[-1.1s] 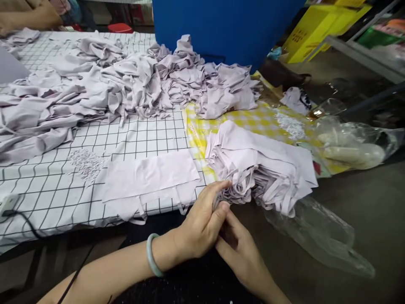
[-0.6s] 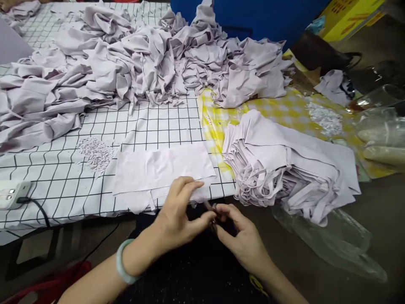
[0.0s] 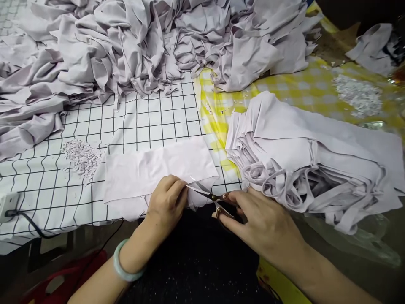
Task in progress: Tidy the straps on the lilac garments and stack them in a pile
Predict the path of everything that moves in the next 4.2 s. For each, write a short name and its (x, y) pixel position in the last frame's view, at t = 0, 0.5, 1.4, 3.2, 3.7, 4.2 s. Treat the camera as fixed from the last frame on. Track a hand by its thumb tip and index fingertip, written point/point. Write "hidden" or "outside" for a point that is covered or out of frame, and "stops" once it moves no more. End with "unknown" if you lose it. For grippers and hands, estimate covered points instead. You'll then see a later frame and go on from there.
small metal scissors: (212, 198) (211, 194) (204, 187) outside hidden hidden
right hand: (221, 209)/(227, 203) (224, 198)/(227, 201) (216, 188)/(215, 188) outside unknown

